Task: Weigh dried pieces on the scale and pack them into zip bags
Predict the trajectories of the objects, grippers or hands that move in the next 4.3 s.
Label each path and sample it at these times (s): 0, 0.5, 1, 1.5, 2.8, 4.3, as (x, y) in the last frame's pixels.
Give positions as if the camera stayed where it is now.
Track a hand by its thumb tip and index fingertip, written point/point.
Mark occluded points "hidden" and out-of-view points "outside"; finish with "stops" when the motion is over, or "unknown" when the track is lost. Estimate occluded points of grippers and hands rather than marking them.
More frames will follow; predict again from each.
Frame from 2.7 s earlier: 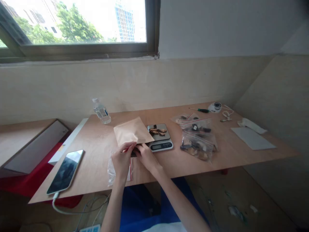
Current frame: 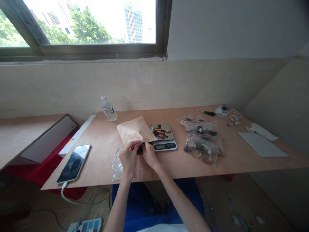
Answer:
dark round dried slice: hidden hidden (146, 145) (171, 131) (164, 126) (164, 127)
left hand: (139, 143)/(141, 142) (139, 142)/(140, 141) (137, 140)/(138, 139) (132, 139)/(132, 138) (132, 141)/(132, 140) (134, 143)/(135, 142)
right hand: (142, 143)/(137, 143) (147, 143)/(145, 138) (150, 144)/(150, 140) (175, 131)/(174, 127) (166, 123)/(166, 123) (140, 153)/(134, 150)

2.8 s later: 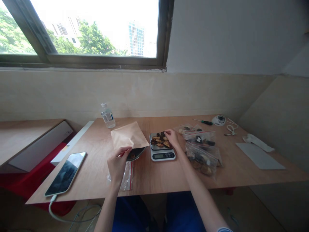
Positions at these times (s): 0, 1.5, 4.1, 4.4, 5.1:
left hand: (130, 150)/(130, 148) (132, 152)/(134, 151) (132, 158)/(133, 157) (132, 154)/(133, 153) (124, 142)/(123, 141)
right hand: (165, 132)/(165, 132) (138, 163)/(132, 159) unknown

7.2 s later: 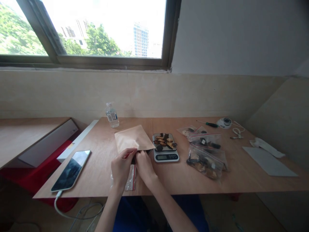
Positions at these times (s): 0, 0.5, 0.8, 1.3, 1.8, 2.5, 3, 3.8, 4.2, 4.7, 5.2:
brown kraft paper pouch: (133, 140) (131, 138) (132, 138) (130, 137) (130, 138) (132, 137) (131, 131) (130, 133) stops
clear zip bag with red seal: (125, 178) (125, 178) (125, 178) (125, 178) (125, 178) (125, 178) (125, 178) (125, 178) (127, 171) (148, 162) (158, 143)
left hand: (135, 151)/(136, 150) (132, 146)/(132, 146) (132, 146)/(132, 146) (130, 147)/(130, 146) (129, 148)/(129, 147) (132, 147)/(132, 146) (132, 140)/(133, 140) (133, 167)/(132, 170) (134, 166)/(133, 168) (146, 168)/(146, 171) (156, 160)/(157, 160)
right hand: (135, 154)/(131, 153) (164, 148)/(161, 144) (160, 149)/(156, 144) (138, 154)/(135, 148) unknown

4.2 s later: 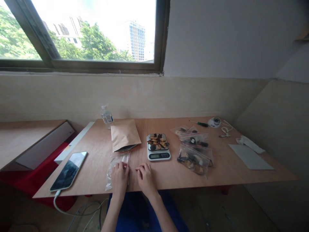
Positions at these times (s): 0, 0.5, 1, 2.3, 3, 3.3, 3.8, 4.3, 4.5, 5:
clear zip bag with red seal: (118, 170) (134, 164) (140, 151) (140, 146) (145, 147) (144, 147) (141, 149) stops
left hand: (128, 165)/(127, 167) (137, 167)/(138, 170) (146, 159)/(148, 160) (139, 150)/(138, 154) (144, 150)/(144, 153) (145, 150)/(144, 152) (140, 151)/(141, 154) (137, 150)/(138, 154) (137, 150)/(138, 154) (139, 150)/(140, 154)
right hand: (140, 171)/(135, 171) (144, 163)/(143, 169) (146, 152)/(147, 156) (158, 145)/(161, 138) (162, 143)/(159, 141) (159, 140)/(156, 137) (147, 147)/(144, 143) (153, 146)/(153, 140) (157, 144)/(155, 141) (156, 137)/(154, 135)

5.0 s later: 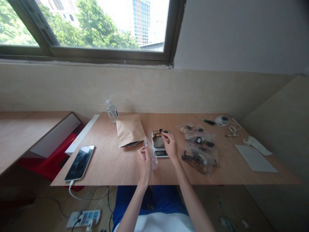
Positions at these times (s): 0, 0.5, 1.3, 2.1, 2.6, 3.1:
right hand: (163, 136)/(160, 133) (150, 147)/(148, 146) (166, 142)/(164, 136) (165, 139)/(162, 138) (172, 136)/(168, 135) (153, 144)/(149, 139)

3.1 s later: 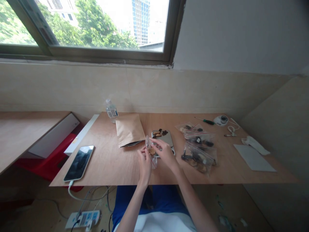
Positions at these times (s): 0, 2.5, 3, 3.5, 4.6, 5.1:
clear zip bag with red seal: (151, 153) hidden (148, 154) (146, 153) (153, 159) (153, 161)
pile of dried brown pieces: (159, 134) hidden (148, 157) (146, 153) (154, 161) (153, 164)
right hand: (153, 144)/(149, 139) (162, 135)/(159, 135) (144, 150)/(140, 152) (150, 153)/(147, 145) (161, 160)/(157, 159) (165, 156)/(165, 156)

